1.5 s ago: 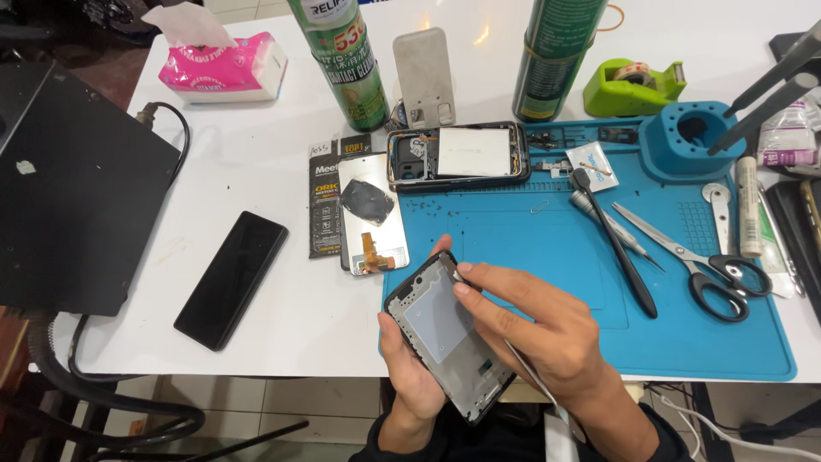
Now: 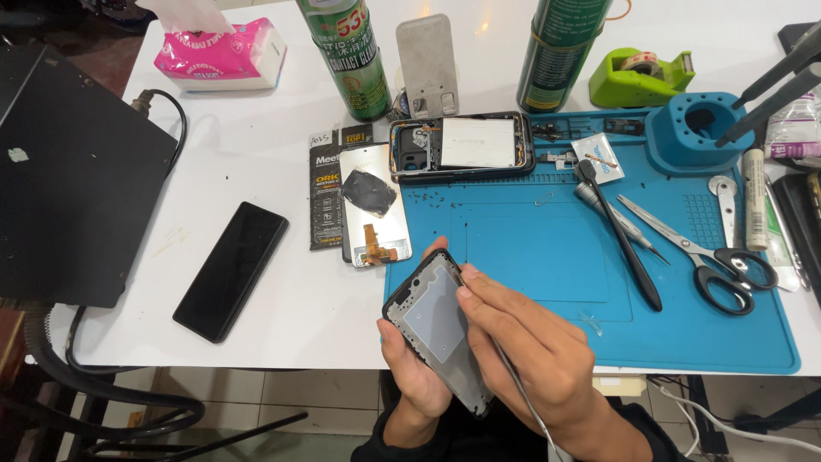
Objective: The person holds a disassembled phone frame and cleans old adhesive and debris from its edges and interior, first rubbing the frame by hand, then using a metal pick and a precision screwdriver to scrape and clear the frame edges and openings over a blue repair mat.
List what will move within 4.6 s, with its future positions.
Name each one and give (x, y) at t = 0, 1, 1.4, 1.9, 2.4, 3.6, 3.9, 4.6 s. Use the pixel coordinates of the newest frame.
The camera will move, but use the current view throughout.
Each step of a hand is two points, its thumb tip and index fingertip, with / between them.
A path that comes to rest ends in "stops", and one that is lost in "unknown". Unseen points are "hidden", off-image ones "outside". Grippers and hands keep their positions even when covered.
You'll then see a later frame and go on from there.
gray phone frame with black rim: (443, 331) (445, 332) (440, 328) (435, 325) (438, 329) (434, 323) stops
thin metal pry tool: (508, 363) (515, 365) (506, 364) (506, 356) (518, 351) (504, 344) (497, 348) (502, 363)
left hand: (373, 316)/(435, 252) (376, 317)/(436, 252) (371, 314)/(433, 250) (366, 308)/(426, 246) (366, 308)/(432, 250) (366, 312)/(422, 247) (362, 315)/(418, 248) (364, 317)/(425, 246)
right hand: (471, 310)/(469, 287) (479, 321)/(469, 289) (470, 316)/(465, 283) (466, 312)/(458, 276) (473, 309)/(460, 273) (462, 304)/(450, 265) (459, 307)/(449, 270) (461, 314)/(449, 272)

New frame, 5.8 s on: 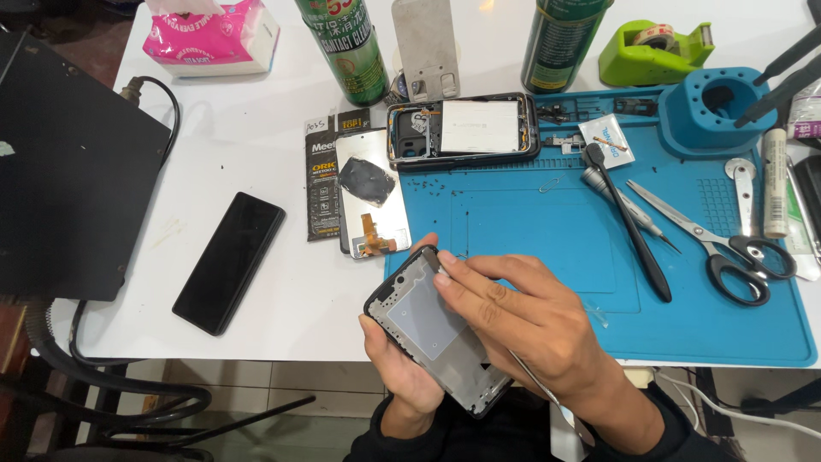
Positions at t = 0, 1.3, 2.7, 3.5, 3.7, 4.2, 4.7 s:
gray phone frame with black rim: (437, 331) (429, 311) (426, 311) (428, 304) (472, 294) (521, 285) (487, 267)
thin metal pry tool: (513, 354) (565, 372) (607, 390) (585, 315) (593, 276) (626, 217) (565, 174)
left hand: (356, 314)/(420, 250) (352, 331)/(393, 236) (352, 333)/(393, 229) (374, 373)/(383, 243) (492, 397)/(429, 257) (463, 246)/(535, 209) (435, 247)/(473, 196)
right hand: (461, 309)/(445, 276) (508, 339)/(487, 304) (527, 353)/(506, 318) (538, 269)/(525, 251) (544, 242)/(526, 217) (568, 175)/(555, 131) (617, 225)/(614, 105)

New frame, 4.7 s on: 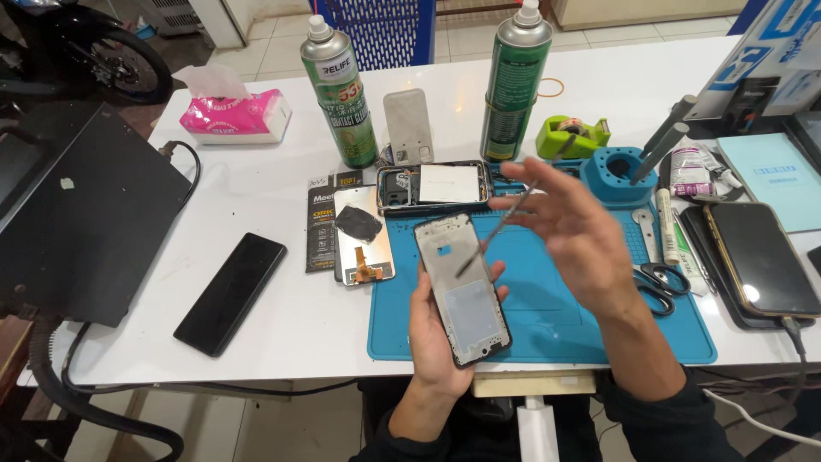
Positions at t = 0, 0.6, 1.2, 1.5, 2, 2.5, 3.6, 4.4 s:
gray phone frame with black rim: (463, 290) (472, 294) (475, 301) (472, 300) (471, 298) (473, 302) stops
thin metal pry tool: (511, 210) (493, 258) (497, 273) (495, 274) (482, 288) (491, 283) stops
left hand: (422, 273)/(450, 236) (425, 266)/(473, 249) (431, 277)/(482, 265) (428, 276)/(477, 266) (432, 271)/(490, 257) (431, 279)/(481, 272) stops
right hand: (548, 245)/(535, 166) (474, 257)/(464, 236) (477, 274)/(464, 238) (475, 278)/(460, 241) (471, 304)/(442, 258) (477, 291)/(457, 242) (473, 288)/(454, 240) (479, 300)/(456, 250)

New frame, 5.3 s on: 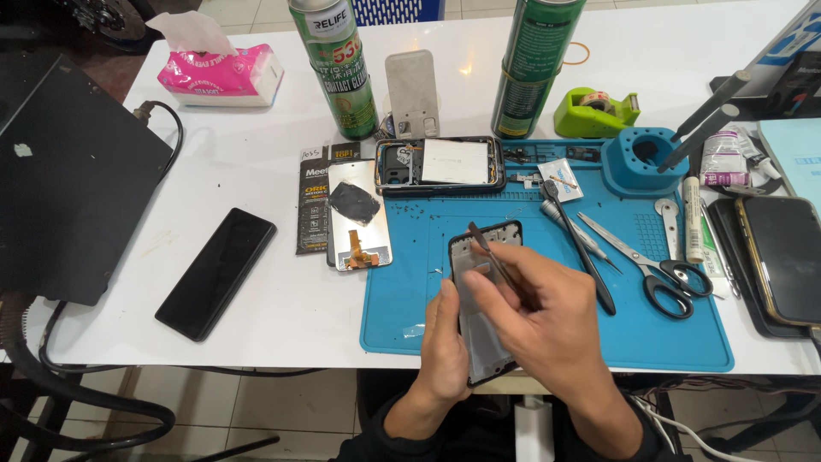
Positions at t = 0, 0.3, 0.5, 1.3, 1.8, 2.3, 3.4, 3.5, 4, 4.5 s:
thin metal pry tool: (509, 282) (487, 284) (481, 271) (506, 280) (496, 283) (494, 281) (494, 288) (500, 281) stops
left hand: (445, 283)/(493, 284) (442, 285)/(484, 293) (447, 289)/(482, 297) (432, 283)/(477, 266) (429, 282)/(478, 270) (428, 281)/(478, 270) (429, 285)/(485, 262) (432, 282)/(477, 262) (435, 287)/(479, 273) (433, 290)/(477, 274)
right hand: (473, 279)/(478, 245) (447, 269)/(458, 250) (440, 265)/(454, 254) (497, 262)/(494, 255) (484, 282)/(468, 244) (480, 280)/(463, 243) (484, 292)/(458, 255) (485, 281)/(474, 251) stops

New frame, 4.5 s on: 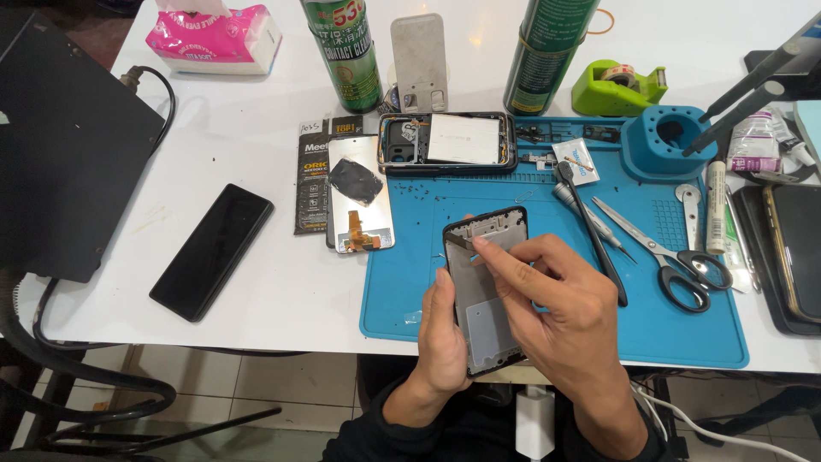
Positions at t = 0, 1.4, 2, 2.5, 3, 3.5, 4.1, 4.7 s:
thin metal pry tool: (513, 271) (519, 268) (498, 278) (474, 252) (504, 270) (507, 278) (500, 295) (494, 295)
left hand: (437, 276)/(484, 260) (442, 274)/(490, 264) (447, 281)/(487, 289) (445, 278)/(498, 271) (437, 275)/(485, 270) (428, 271)/(478, 250) (426, 265)/(496, 231) (430, 269)/(499, 236)
right hand: (496, 273)/(481, 237) (505, 268)/(493, 231) (448, 263)/(458, 245) (444, 257)/(456, 244) (466, 265)/(466, 244) (516, 285)/(496, 248) (496, 318)/(464, 261) (489, 315)/(462, 254)

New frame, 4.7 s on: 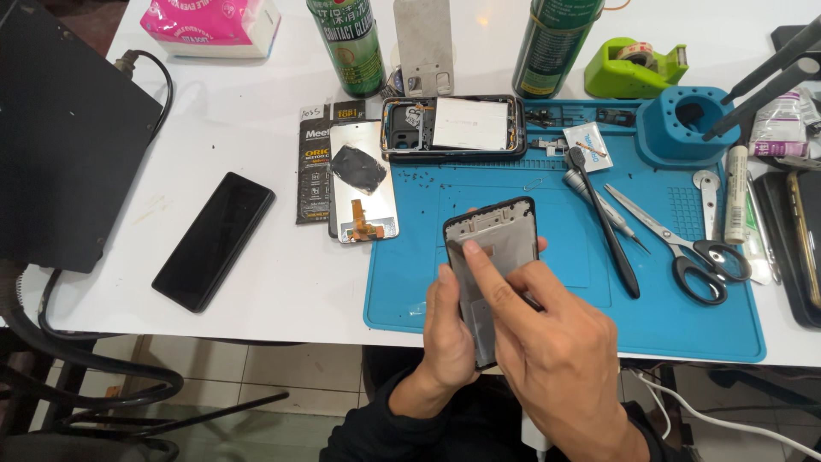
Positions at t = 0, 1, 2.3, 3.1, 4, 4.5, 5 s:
thin metal pry tool: (503, 290) (496, 291) (494, 306) hidden hidden hidden hidden
right hand: (497, 309)/(471, 248) (497, 304)/(467, 247) (490, 316)/(463, 253) (504, 353)/(479, 302) (504, 366)/(475, 318) (495, 296)/(471, 239) (500, 328)/(479, 281)

